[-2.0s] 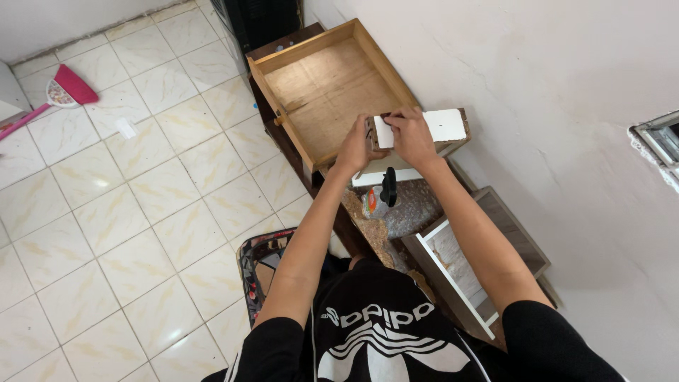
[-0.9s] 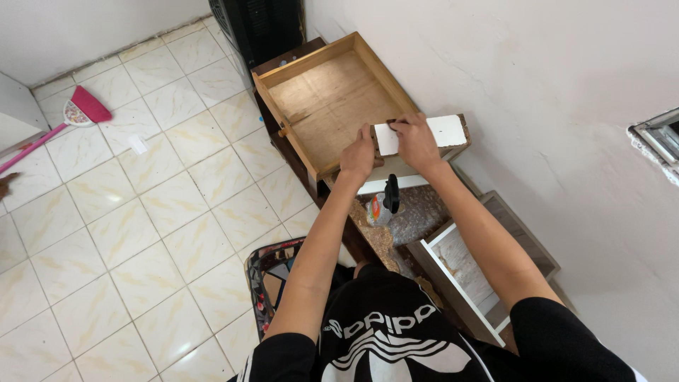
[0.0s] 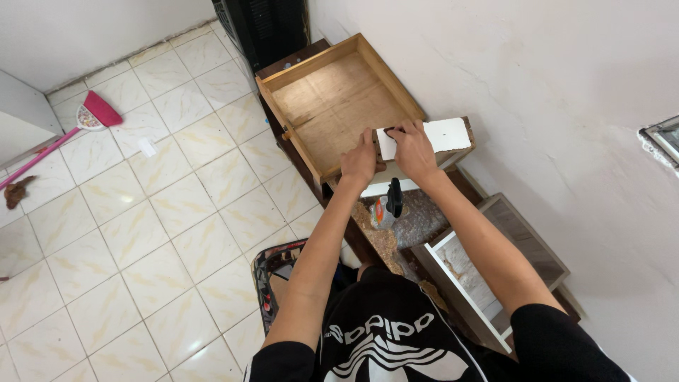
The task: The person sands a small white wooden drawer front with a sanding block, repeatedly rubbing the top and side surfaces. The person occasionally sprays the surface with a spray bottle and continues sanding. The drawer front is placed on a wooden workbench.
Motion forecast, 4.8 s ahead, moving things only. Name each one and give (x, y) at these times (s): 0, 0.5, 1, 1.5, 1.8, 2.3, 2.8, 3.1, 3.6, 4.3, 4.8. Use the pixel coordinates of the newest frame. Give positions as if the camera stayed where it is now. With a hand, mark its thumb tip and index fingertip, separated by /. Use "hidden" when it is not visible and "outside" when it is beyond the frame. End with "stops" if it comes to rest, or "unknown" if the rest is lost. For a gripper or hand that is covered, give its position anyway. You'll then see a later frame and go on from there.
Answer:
small dark sanding block: (390, 131) (398, 127) (421, 126) (430, 133) (406, 136) (417, 129) (439, 117) (439, 141) (436, 140) (455, 132) (445, 144)
left hand: (382, 167)/(368, 130) (383, 167)/(367, 129) (382, 166)/(367, 129) (388, 174)/(371, 125) (414, 163)/(385, 121) (417, 161)/(389, 132) stops
right hand: (402, 143)/(389, 131) (407, 138)/(395, 126) (430, 137)/(420, 128) (438, 139)/(428, 134) (422, 147)/(411, 140) (432, 141)/(421, 134) (452, 129)/(440, 120) (456, 149)/(443, 142) (453, 148)/(439, 142) (467, 138)/(456, 134) (460, 150)/(449, 145)

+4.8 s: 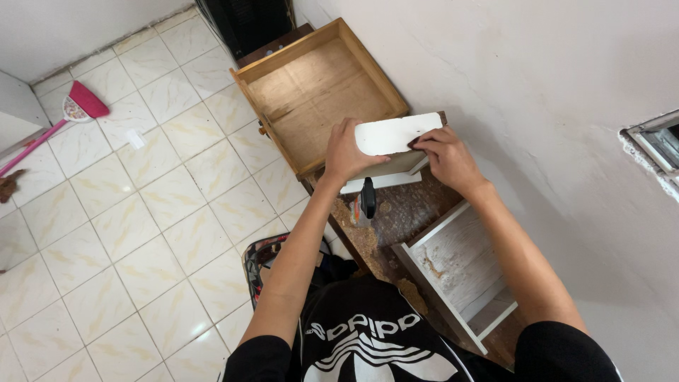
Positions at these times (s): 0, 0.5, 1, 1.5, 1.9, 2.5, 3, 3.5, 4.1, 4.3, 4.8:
small dark sanding block: (414, 143) (395, 137) (392, 130) (406, 123) (417, 127) (401, 141) (379, 145) (354, 137) (349, 137) (359, 157) (362, 150)
left hand: (389, 161)/(361, 126) (386, 161)/(359, 129) (386, 162)/(362, 129) (384, 161)/(360, 128) (383, 162)/(358, 128) (383, 162)/(356, 127) (383, 162)/(348, 118) (362, 170)/(343, 135) stops
right hand: (429, 150)/(417, 144) (411, 148)/(399, 140) (407, 143)/(396, 134) (417, 129)/(407, 122) (427, 137)/(417, 129) (413, 147)/(403, 141) (393, 152)/(383, 148) (369, 146)/(358, 141) (360, 142)/(351, 139) (377, 161)/(363, 158) (379, 152)/(366, 150)

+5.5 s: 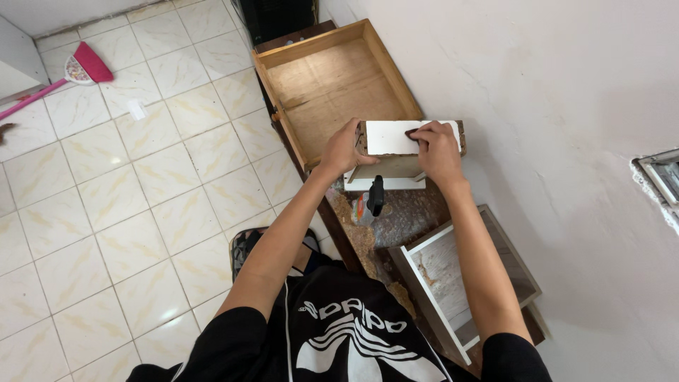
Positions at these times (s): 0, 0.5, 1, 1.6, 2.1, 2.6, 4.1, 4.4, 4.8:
small dark sanding block: (412, 134) (394, 145) (383, 138) (371, 135) (385, 122) (380, 125) (392, 125) (405, 144) (381, 144)
right hand: (420, 140)/(410, 135) (410, 153)/(398, 147) (399, 147)/(387, 140) (387, 147)/(375, 141) (395, 132)/(384, 124) (390, 136)/(379, 125) (403, 134)/(393, 128) (420, 150)/(407, 145) (399, 156)/(384, 150)

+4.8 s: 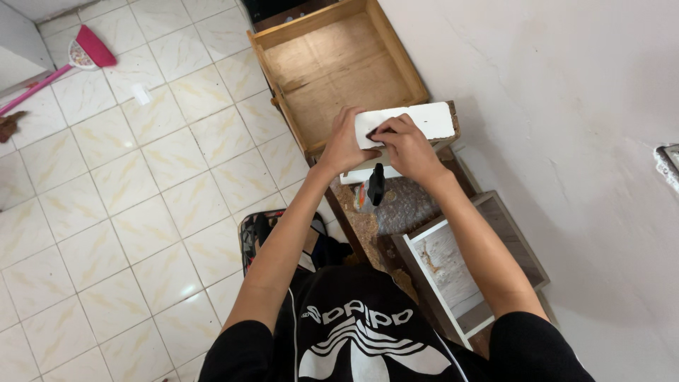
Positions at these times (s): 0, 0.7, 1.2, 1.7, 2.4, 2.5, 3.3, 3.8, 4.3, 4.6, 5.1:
small dark sanding block: (372, 134) (367, 139) (360, 128) (364, 110) (367, 122) (369, 137) (422, 126) (415, 136) (428, 108) (422, 141) (406, 134)
left hand: (379, 157)/(364, 111) (366, 148)/(352, 112) (365, 153)/(354, 116) (365, 153)/(355, 115) (366, 154)/(354, 115) (366, 153)/(354, 116) (368, 155)/(355, 112) (377, 165)/(357, 110) (391, 157)/(364, 116) stops
right hand: (391, 145)/(376, 140) (385, 145)/(369, 143) (376, 133)/(364, 130) (376, 119)/(363, 115) (384, 128)/(369, 124) (390, 145)/(373, 141) (434, 131)/(421, 128) (430, 143)/(417, 139) (437, 119)/(426, 112) (434, 147)/(422, 143) (423, 143)/(409, 138)

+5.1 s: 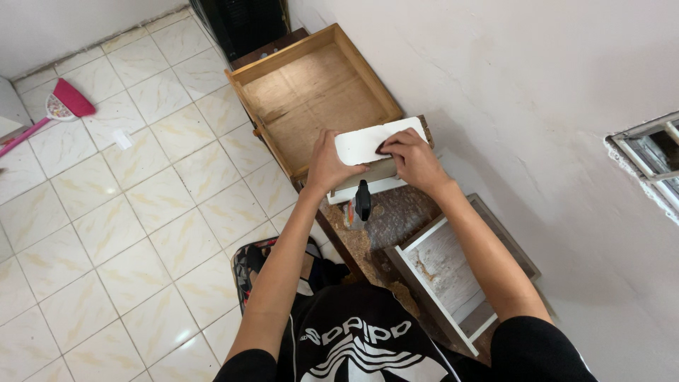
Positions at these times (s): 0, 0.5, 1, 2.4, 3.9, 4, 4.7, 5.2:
small dark sanding block: (381, 149) (394, 125) (420, 122) (410, 122) (348, 143) (347, 157) (396, 127) (409, 122)
left hand: (367, 171)/(342, 138) (369, 172)/(342, 139) (369, 173)/(343, 139) (367, 171)/(341, 139) (351, 174)/(335, 142) stops
right hand: (398, 155)/(384, 152) (406, 129)/(395, 125) (422, 129)/(419, 123) (411, 130)/(407, 124) (357, 153)/(350, 147) (359, 164)/(352, 158) (401, 135)/(397, 131) (411, 128)/(406, 122)

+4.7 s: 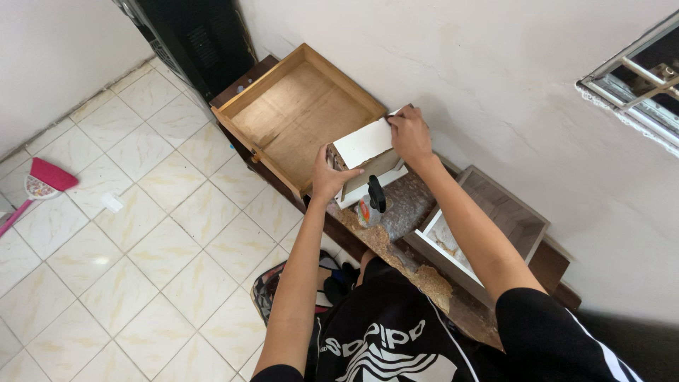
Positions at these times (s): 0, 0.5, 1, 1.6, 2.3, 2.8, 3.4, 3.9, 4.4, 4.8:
small dark sanding block: (390, 118) (401, 111) (397, 118) (395, 134) (392, 130) (356, 152) (344, 153) (345, 130) (365, 136) (347, 156)
right hand: (396, 125)/(392, 121) (404, 116)/(398, 111) (399, 123)/(393, 121) (402, 138)/(396, 135) (399, 133)/(393, 130) (369, 157)/(359, 154) (356, 160)/(347, 156) (352, 133)/(345, 130) (374, 141)/(365, 138) (361, 160)/(350, 158)

